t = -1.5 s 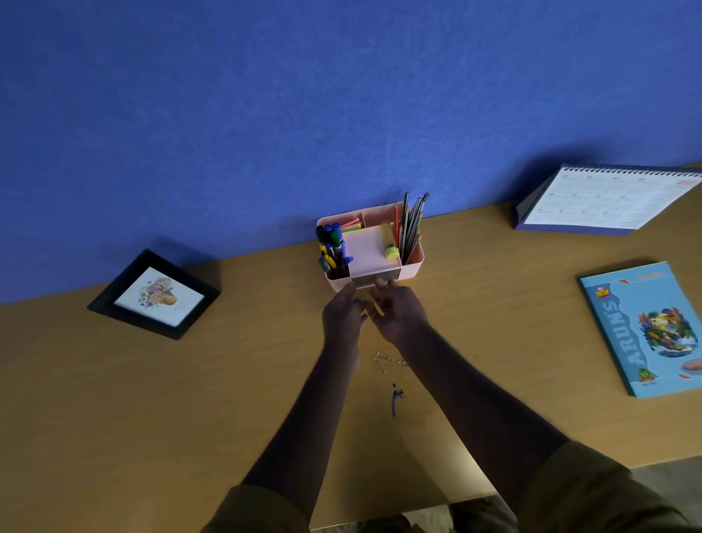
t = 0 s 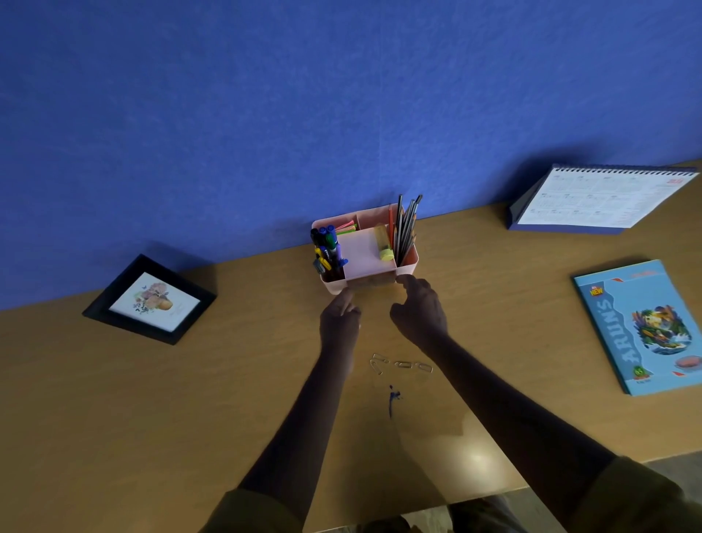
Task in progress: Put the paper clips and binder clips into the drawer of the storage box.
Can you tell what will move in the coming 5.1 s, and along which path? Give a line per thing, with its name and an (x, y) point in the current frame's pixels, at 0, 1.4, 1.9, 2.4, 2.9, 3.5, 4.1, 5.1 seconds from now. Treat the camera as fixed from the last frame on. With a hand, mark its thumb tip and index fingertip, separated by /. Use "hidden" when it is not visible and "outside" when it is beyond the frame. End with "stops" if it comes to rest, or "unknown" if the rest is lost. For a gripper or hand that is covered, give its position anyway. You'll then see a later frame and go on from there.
translucent plastic drawer: (371, 281) (375, 302) (377, 300) (375, 300) (373, 296) stops
silver paper clip: (423, 367) (423, 367) (423, 367) (423, 367) (423, 367) (423, 367) (421, 369) (390, 296)
left hand: (355, 310)/(349, 287) (365, 340)/(352, 319) (363, 331)/(353, 312) (363, 332)/(354, 310) (364, 329)/(354, 301) (352, 332)/(341, 314) (377, 376)/(377, 359) (367, 391)/(367, 387)
right hand: (399, 312)/(401, 277) (401, 324)/(399, 322) (405, 314)/(398, 308) (402, 313)/(397, 303) (401, 304)/(396, 295) (411, 305)/(411, 303) (424, 373)/(423, 365) (394, 294)/(398, 296)

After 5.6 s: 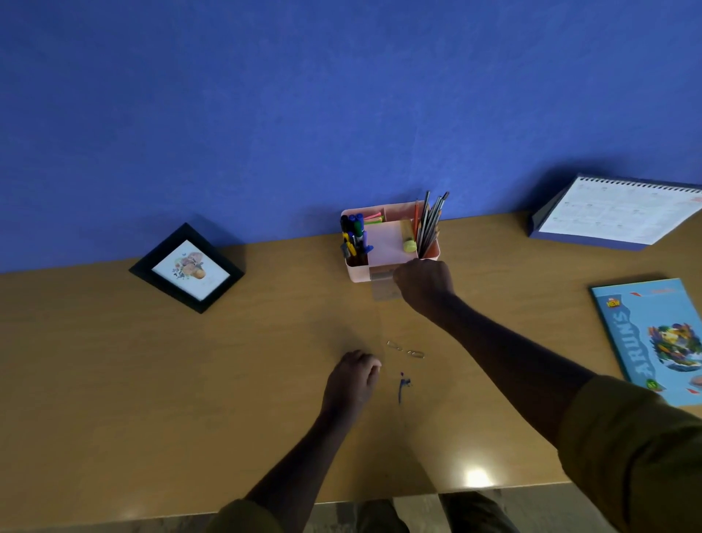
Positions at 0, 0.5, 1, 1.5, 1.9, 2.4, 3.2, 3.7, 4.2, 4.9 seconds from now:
silver paper clip: (381, 364) (387, 278) hidden hidden hidden hidden hidden hidden hidden hidden
silver paper clip: (395, 345) (395, 345) (395, 345) (395, 345) (393, 345) (395, 344) (396, 339) (392, 277) hidden hidden
left hand: (375, 365)/(377, 363) (385, 285)/(382, 285) (382, 272)/(375, 277) (389, 295)/(388, 289) (392, 345)/(392, 343) (390, 360)/(383, 363) (384, 363)/(381, 356) (388, 280)/(384, 281) (380, 278)/(376, 280) (347, 288)/(382, 300)
right hand: (403, 281)/(408, 270) (422, 336)/(422, 329) (426, 367)/(424, 362) (425, 362)/(425, 353) (437, 310)/(437, 314) (410, 263)/(416, 269) (416, 271)/(422, 278) (439, 348)/(443, 353) (439, 354)/(441, 350) (418, 301)/(413, 295)

